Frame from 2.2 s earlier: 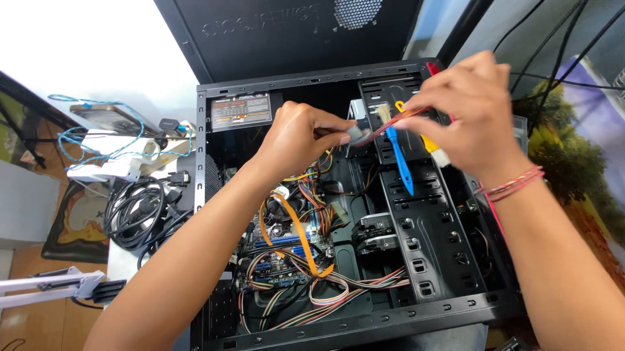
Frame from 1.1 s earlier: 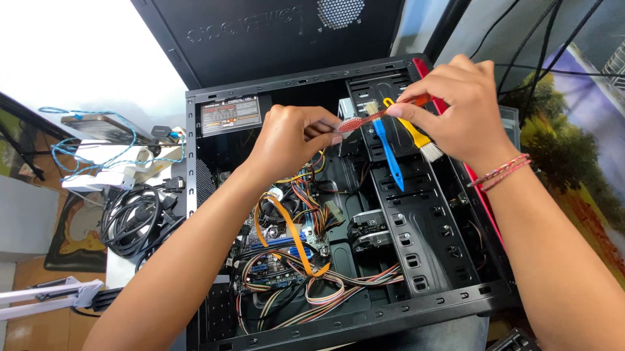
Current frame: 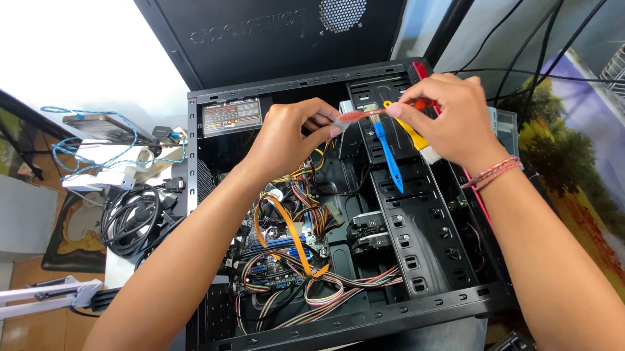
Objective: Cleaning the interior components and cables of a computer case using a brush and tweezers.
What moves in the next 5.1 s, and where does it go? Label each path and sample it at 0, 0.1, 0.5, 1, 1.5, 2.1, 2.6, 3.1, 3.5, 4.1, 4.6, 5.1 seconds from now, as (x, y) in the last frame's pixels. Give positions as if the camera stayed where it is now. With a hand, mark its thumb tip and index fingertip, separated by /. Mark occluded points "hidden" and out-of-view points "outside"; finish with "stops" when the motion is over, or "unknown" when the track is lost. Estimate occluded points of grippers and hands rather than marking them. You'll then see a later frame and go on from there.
red toothbrush: (381, 111) (378, 114) (392, 97) (399, 73) (403, 65) (383, 94) (371, 104) (372, 104) (375, 111) (381, 119) stops
power cable with white Molex and black SATA plugs: (337, 125) (336, 124) (337, 114) (322, 96) (330, 108) (333, 102) (338, 109) (337, 113) (339, 128) (342, 134) (344, 137) (347, 138)
left hand: (337, 132)/(337, 120) (338, 134)/(338, 122) (335, 121)/(333, 114) (319, 97)/(320, 92) (325, 102)/(328, 106) (316, 96)/(336, 98) (331, 108)/(340, 101) (336, 121)/(329, 113) (341, 132)/(336, 123) (342, 137)/(340, 130) (341, 139)/(333, 136) (340, 139)/(333, 137)
right hand: (391, 113)/(405, 110) (384, 117)/(401, 113) (402, 100)/(415, 101) (412, 81)/(423, 89) (410, 80)/(420, 89) (403, 95)/(413, 97) (391, 108)/(405, 108) (387, 108)/(402, 106) (386, 113)/(406, 113) (386, 121)/(403, 123) (389, 127)/(403, 119) (385, 126)/(398, 123)

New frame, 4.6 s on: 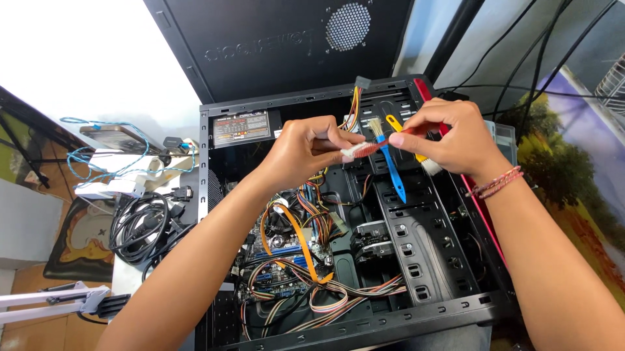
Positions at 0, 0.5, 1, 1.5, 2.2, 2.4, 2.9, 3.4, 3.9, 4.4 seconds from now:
red toothbrush: (387, 142) (390, 140) (417, 105) (382, 121) stops
yellow paintbrush: (415, 150) (415, 150) (415, 150) (406, 131) (426, 100) (425, 101) (384, 136) (384, 133) (382, 137) (387, 142)
right hand: (395, 144)/(407, 136) (390, 142)/(403, 140) (419, 115)/(426, 122) (404, 129)/(405, 130) (426, 115)/(434, 112) (409, 111)/(418, 105) (379, 142)/(371, 138) (375, 142)/(366, 139) (379, 143)/(371, 142) (377, 146)/(371, 147)

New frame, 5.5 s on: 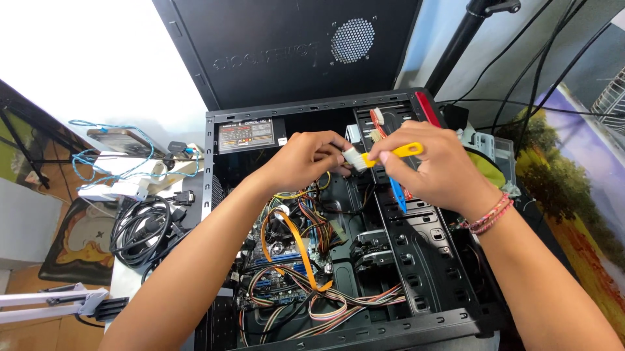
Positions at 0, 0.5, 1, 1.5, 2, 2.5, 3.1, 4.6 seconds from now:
yellow paintbrush: (383, 155) (392, 148) (395, 142) (391, 146) (388, 148) (391, 147) (395, 140) (407, 132)
left hand: (336, 157)/(348, 152) (336, 155)/(348, 150) (338, 156)/(350, 149) (350, 172)/(344, 163) (347, 173)/(340, 167) (346, 165)/(340, 155) (348, 166)/(341, 155) (347, 165)/(344, 146)
right hand: (384, 158)/(376, 156) (395, 148)/(382, 141) (397, 142)/(391, 136) (393, 141)/(385, 144) (388, 144)/(382, 145) (393, 147)/(383, 144) (402, 139)/(390, 137) (404, 123)/(397, 132)

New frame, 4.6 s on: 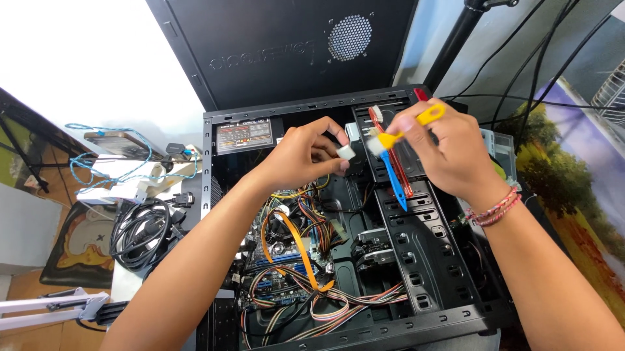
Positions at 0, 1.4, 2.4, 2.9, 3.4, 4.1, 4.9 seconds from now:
yellow paintbrush: (404, 129) (378, 165) (429, 130) (387, 154) (388, 146) (387, 144) (394, 140)
power cable with white Molex and black SATA plugs: (346, 152) (352, 164) (354, 153) (349, 150) (349, 143) (349, 143) (353, 151)
left hand: (344, 163)/(341, 145) (355, 171)/(352, 168) (353, 150)/(356, 158) (345, 142)/(356, 158) (342, 139)/(357, 151) (340, 139)/(357, 149) (350, 159)/(357, 154)
right hand: (401, 120)/(394, 129) (363, 169)/(354, 156) (403, 115)/(397, 143) (368, 164)/(363, 151) (370, 150)/(365, 134) (373, 147)/(368, 137) (377, 142)/(379, 135)

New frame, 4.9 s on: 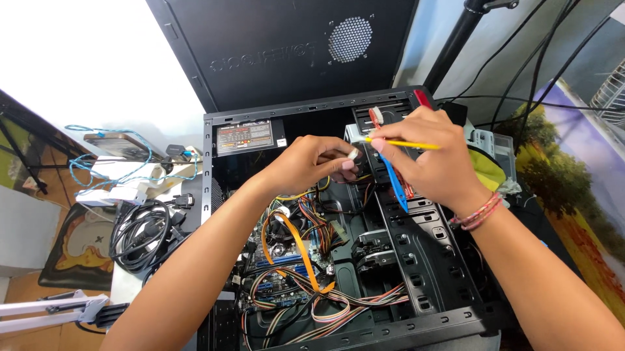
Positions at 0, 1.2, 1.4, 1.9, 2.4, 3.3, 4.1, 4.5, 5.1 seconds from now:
red toothbrush: (381, 129) (381, 129) (381, 129) (390, 143) (351, 146) (353, 164) (356, 159) (355, 166) (356, 165)
yellow paintbrush: (394, 143) (420, 152) (412, 163) (385, 184) stops
power cable with white Molex and black SATA plugs: (353, 154) (346, 141) (349, 142) (345, 140) (344, 127) (339, 118) stops
left hand: (350, 162)/(357, 157) (341, 143)/(335, 138) (343, 156)/(339, 148) (326, 154)/(325, 150) (317, 140)/(338, 138) (325, 128)/(341, 131) (330, 142)/(336, 134) stops
right hand: (377, 145)/(379, 138) (410, 157)/(421, 141) (407, 161)/(417, 150) (396, 151)/(405, 149) (386, 144)/(385, 141) (381, 161)/(383, 152) (383, 157)/(386, 149) (381, 162)/(381, 155) (386, 163)/(389, 155)

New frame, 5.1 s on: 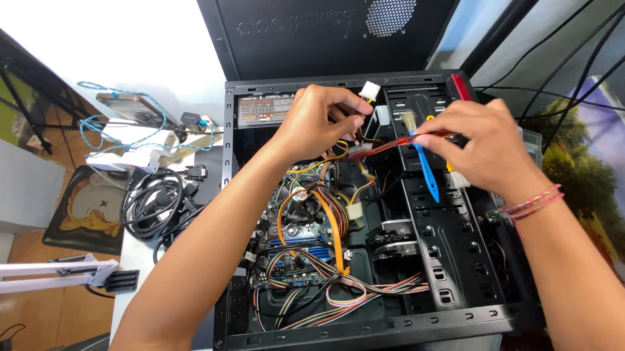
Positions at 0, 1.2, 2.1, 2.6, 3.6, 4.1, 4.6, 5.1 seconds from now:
red toothbrush: (398, 142) (399, 144) (399, 146) (392, 156) (381, 235) (372, 226) (377, 231) (387, 223)
power cable with white Molex and black SATA plugs: (369, 92) (370, 93) (370, 90) (366, 85) (361, 86) (368, 85) (405, 119) (401, 119)
power cable with white Molex plug: (354, 211) (354, 211) (354, 211) (354, 211) (354, 211) (348, 209) (370, 213) (383, 205)
left hand: (359, 119)/(365, 111) (359, 120)/(365, 112) (360, 118)/(365, 110) (360, 116)/(363, 106) (360, 118)/(357, 108) (362, 116)/(361, 90) (346, 164)/(347, 145) (331, 147)/(342, 131)
right hand: (419, 146)/(423, 137) (417, 144)/(422, 138) (418, 147)/(420, 141) (405, 157)/(411, 154) (378, 216)/(385, 202) (366, 197)/(366, 181) (378, 205)/(378, 187) (389, 197)/(391, 188)

